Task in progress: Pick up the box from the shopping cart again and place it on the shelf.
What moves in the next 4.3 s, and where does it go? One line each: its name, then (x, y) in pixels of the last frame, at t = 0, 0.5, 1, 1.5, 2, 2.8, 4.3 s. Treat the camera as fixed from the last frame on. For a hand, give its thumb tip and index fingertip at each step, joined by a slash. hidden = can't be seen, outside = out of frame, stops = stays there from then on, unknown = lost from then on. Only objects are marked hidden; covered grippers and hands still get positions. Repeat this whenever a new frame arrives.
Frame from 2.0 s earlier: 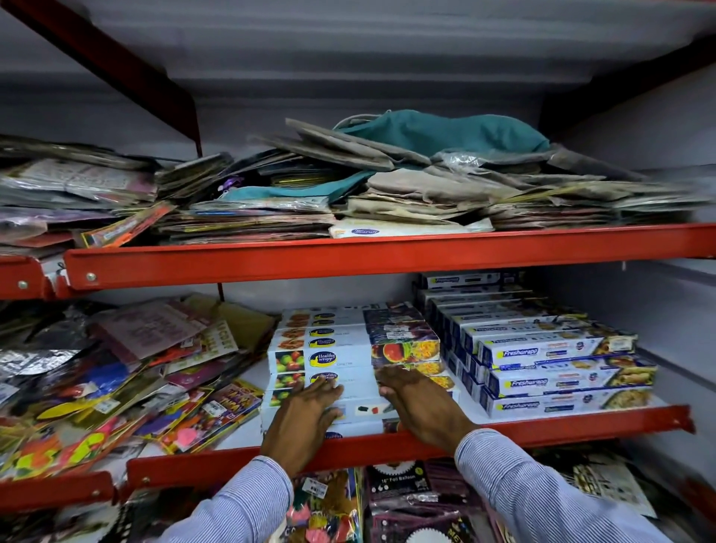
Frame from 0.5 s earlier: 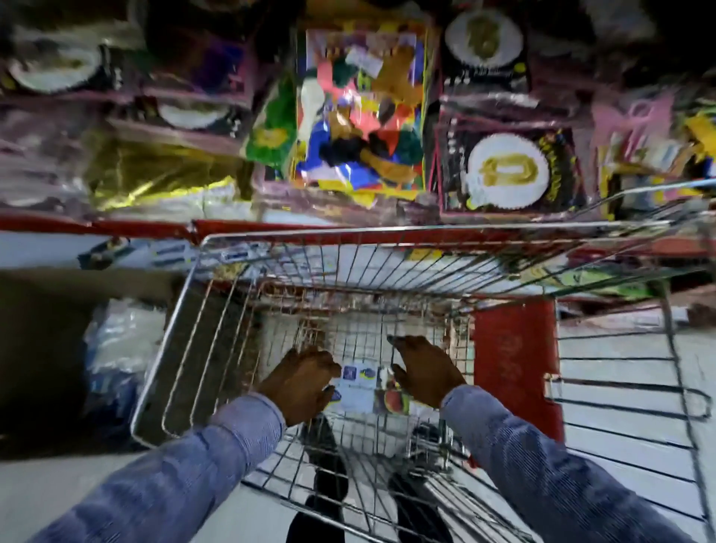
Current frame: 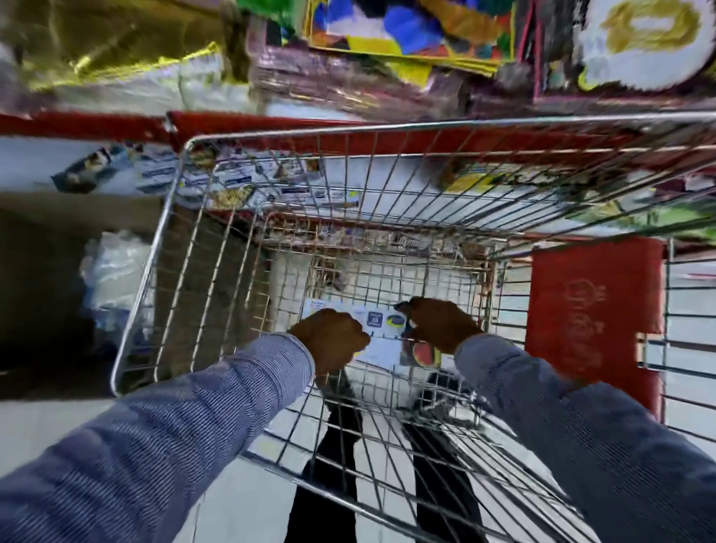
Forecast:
light blue cling film box: (378, 321) (398, 296) (449, 65) hidden hidden hidden hidden
light blue cling film box: (367, 352) (380, 350) (438, 292) hidden hidden hidden hidden
left hand: (345, 344)/(350, 345) (358, 349)/(369, 334) (412, 326)/(420, 248) unknown
right hand: (406, 331)/(401, 300) (421, 311)/(415, 282) (488, 147)/(489, 30) unknown

